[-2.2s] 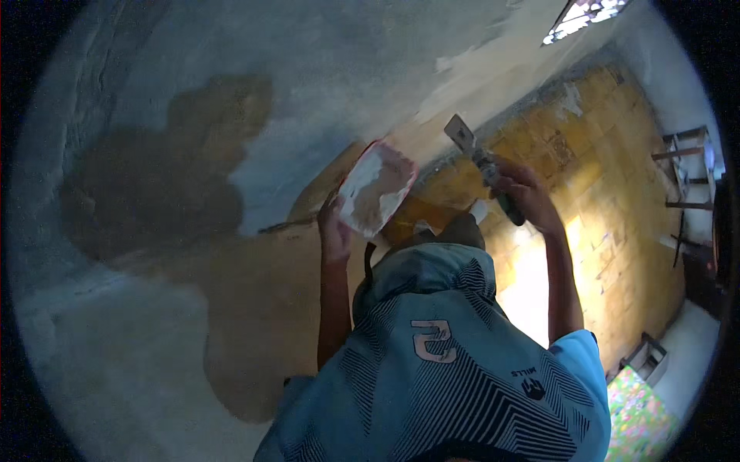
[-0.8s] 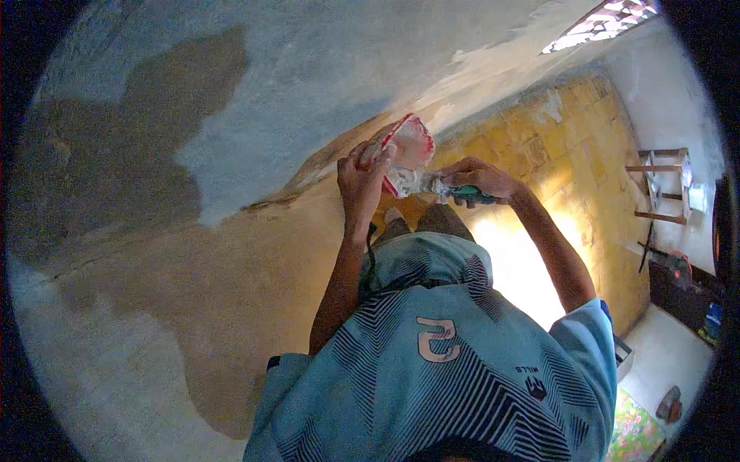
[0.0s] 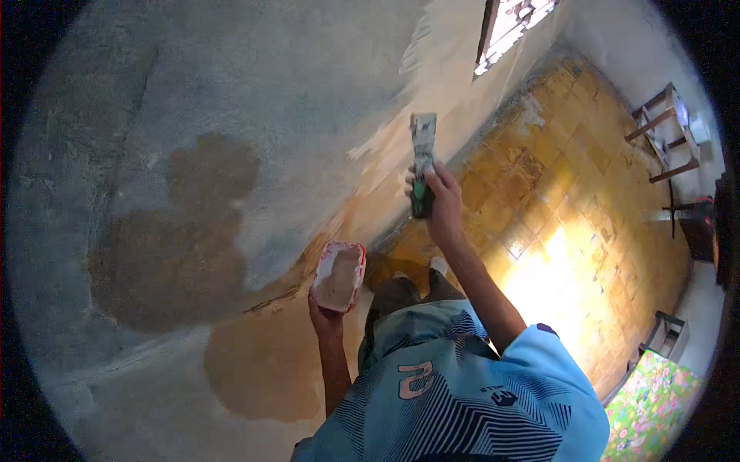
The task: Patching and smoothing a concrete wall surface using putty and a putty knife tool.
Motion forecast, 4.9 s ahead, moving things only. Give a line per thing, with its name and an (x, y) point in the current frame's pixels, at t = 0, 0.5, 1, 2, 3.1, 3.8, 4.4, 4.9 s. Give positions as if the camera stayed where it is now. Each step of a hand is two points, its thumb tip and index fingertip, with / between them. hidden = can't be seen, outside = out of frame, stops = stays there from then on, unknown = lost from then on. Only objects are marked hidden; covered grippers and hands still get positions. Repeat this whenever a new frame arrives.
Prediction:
red plastic putty tub: (339, 276) (321, 282) (321, 280) (321, 284) (322, 282) (327, 283) (374, 237) (362, 237)
green-handled putty knife: (423, 164) (367, 134) (392, 169) (351, 188) (380, 166) (387, 138) (413, 253) (473, 238)
left hand: (310, 289)/(324, 275) (291, 294)/(305, 282) (290, 296)/(301, 280) (287, 297)/(302, 282) (291, 293)/(303, 273) (300, 295)/(307, 276) (338, 247)/(349, 236) (321, 251)/(333, 238)
right hand: (429, 171)/(420, 163) (362, 136)/(363, 142) (390, 165)/(392, 166) (343, 195)/(351, 178) (377, 165)/(387, 152) (380, 140)/(385, 145) (439, 280)/(414, 252) (479, 253)/(470, 241)

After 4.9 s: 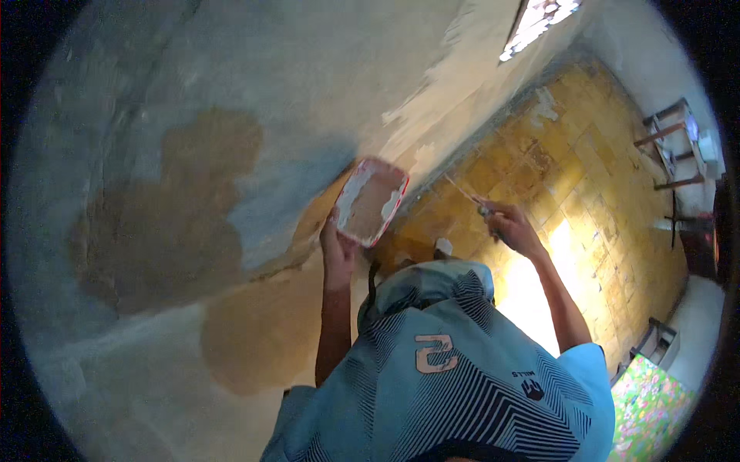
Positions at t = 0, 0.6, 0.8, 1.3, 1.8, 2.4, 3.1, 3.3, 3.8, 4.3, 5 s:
red plastic putty tub: (371, 201) (334, 239) (334, 242) (334, 242) (334, 250) (333, 251) (338, 249) (337, 245) (338, 244) (402, 194) (430, 217)
green-handled putty knife: (480, 207) (437, 99) (396, 115) (397, 116) (401, 119) (411, 102) (366, 148) (391, 135) (361, 203) (454, 189) (431, 217)
left hand: (330, 212)/(342, 202) (304, 251)/(317, 236) (301, 254)/(314, 239) (301, 253)/(310, 238) (303, 259)/(316, 246) (306, 259)/(318, 246) (339, 272)/(317, 248) (306, 258)/(320, 246) (319, 249)/(333, 235) (378, 200)/(369, 187) (412, 197)/(393, 191)
right hand: (484, 222)/(476, 210) (431, 93)/(440, 91) (386, 116)/(397, 112) (387, 119)/(402, 117) (390, 121)/(410, 115) (399, 104)/(415, 104) (359, 157)/(367, 161) (385, 139)/(394, 134) (363, 205)/(361, 196) (481, 199)/(466, 190) (439, 206)/(442, 202)

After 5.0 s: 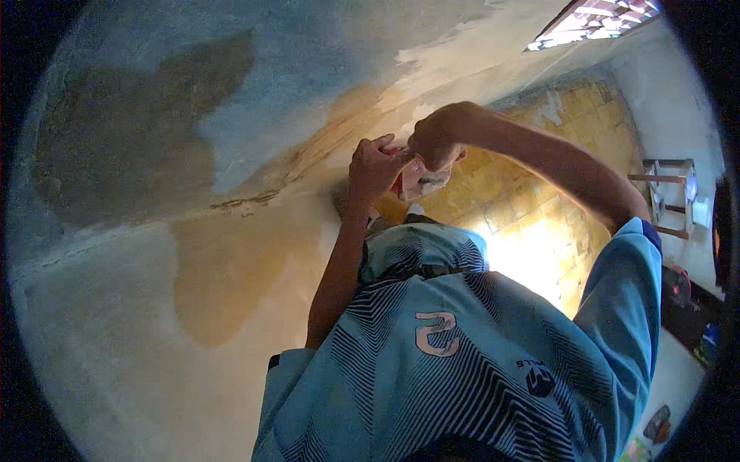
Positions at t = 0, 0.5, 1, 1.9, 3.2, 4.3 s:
red plastic putty tub: (421, 177) (408, 181) (401, 160) (397, 113) (358, 159) (350, 181)
green-handled putty knife: (425, 177) (433, 162) (440, 155) (427, 148) (482, 123) (460, 57)
left hand: (407, 150)/(386, 139) (410, 160)/(382, 158) (409, 165)/(375, 150) (391, 135)/(364, 104) (322, 166)/(331, 155) (314, 185)/(327, 180)
right hand: (438, 167)/(440, 164) (436, 156)/(441, 160) (446, 151)/(446, 160) (433, 140)/(429, 154) (495, 133)/(480, 117) (457, 57)/(454, 58)

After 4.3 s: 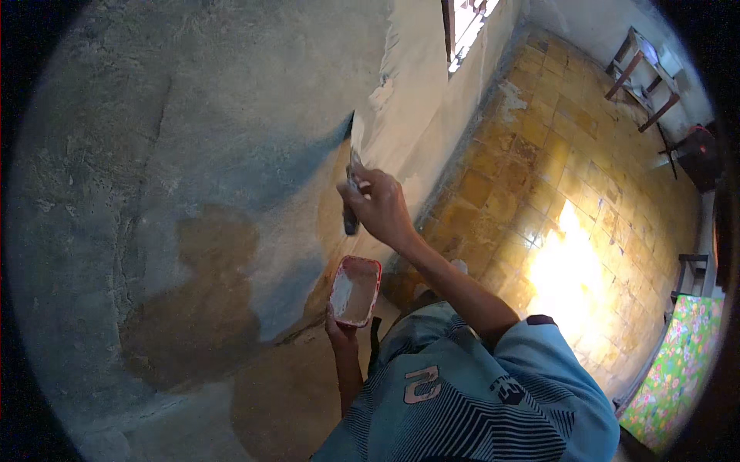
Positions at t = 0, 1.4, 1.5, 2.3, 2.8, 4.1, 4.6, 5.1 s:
red plastic putty tub: (355, 291) (366, 265) (369, 260) (359, 253) (351, 281) (352, 284) (354, 281) (357, 280)
green-handled putty knife: (353, 176) (386, 244) (388, 252) (443, 211) (358, 157) (343, 201) (343, 198) (350, 204)
left hand: (327, 308)/(338, 297) (333, 284)/(341, 269) (334, 278)/(341, 265) (329, 273)/(333, 262) (324, 301)/(331, 292) (325, 300)/(333, 287) stops
right hand: (348, 181)/(351, 176) (394, 256)/(383, 247) (405, 265)/(391, 255) (446, 223)/(439, 222) (351, 165)/(358, 170) (343, 198)/(351, 200) (342, 196)/(352, 190) (351, 202)/(358, 192)

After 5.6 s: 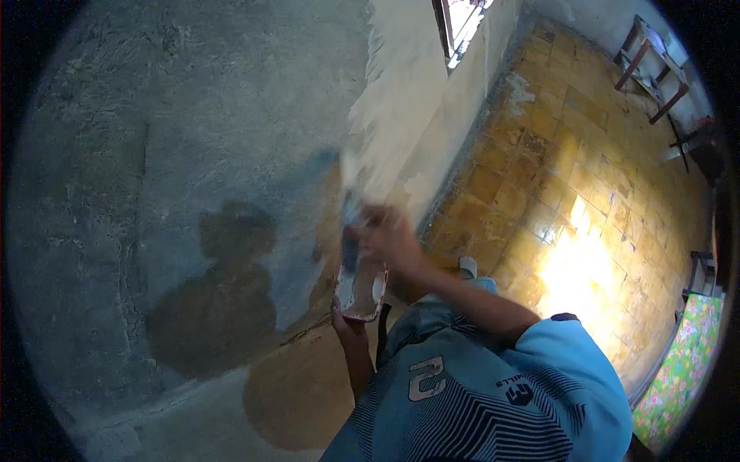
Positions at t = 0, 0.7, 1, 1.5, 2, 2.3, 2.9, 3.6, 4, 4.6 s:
red plastic putty tub: (361, 289) (362, 285) (365, 305) (364, 296) (384, 252) (388, 247) (397, 225) (388, 269) (381, 283) (380, 276)
green-handled putty knife: (350, 211) (386, 143) (340, 256) (341, 238) (446, 227) (441, 242) (439, 256) (410, 125) (341, 130) (394, 128)
left hand: (332, 302)/(343, 290) (335, 306)/(344, 293) (340, 304)/(346, 290) (343, 299)/(350, 285) (356, 271)/(352, 252) (372, 256)/(358, 235) (391, 235)/(371, 225) (361, 282)/(367, 279) (356, 295)/(360, 290) (352, 290)/(357, 284)
right hand: (353, 214)/(362, 210) (378, 155)/(386, 158) (343, 265)/(345, 248) (344, 250)/(351, 246) (462, 234)/(452, 225) (460, 248)/(445, 236) (447, 252)/(441, 254) (411, 139)/(402, 130) (334, 138)/(345, 151) (383, 132)/(378, 136)

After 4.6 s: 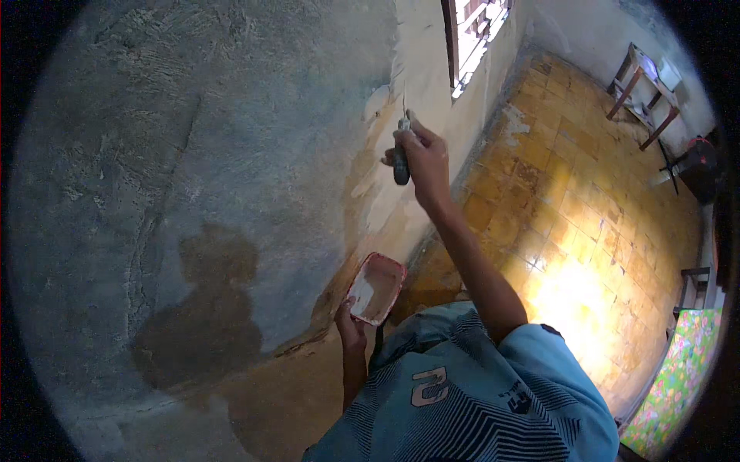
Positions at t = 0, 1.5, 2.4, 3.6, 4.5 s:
red plastic putty tub: (376, 289) (388, 243) (363, 296) (369, 279) (371, 303)
green-handled putty knife: (402, 136) (433, 255) (331, 208) (383, 154) (328, 222)
left hand: (348, 302)/(353, 297) (356, 252)/(364, 249) (340, 294)/(347, 288) (339, 294)/(346, 286) (349, 297)/(356, 290)
right hand: (393, 139)/(387, 144) (452, 283)/(435, 257) (329, 210)/(339, 212) (378, 158)/(383, 166) (336, 217)/(342, 214)

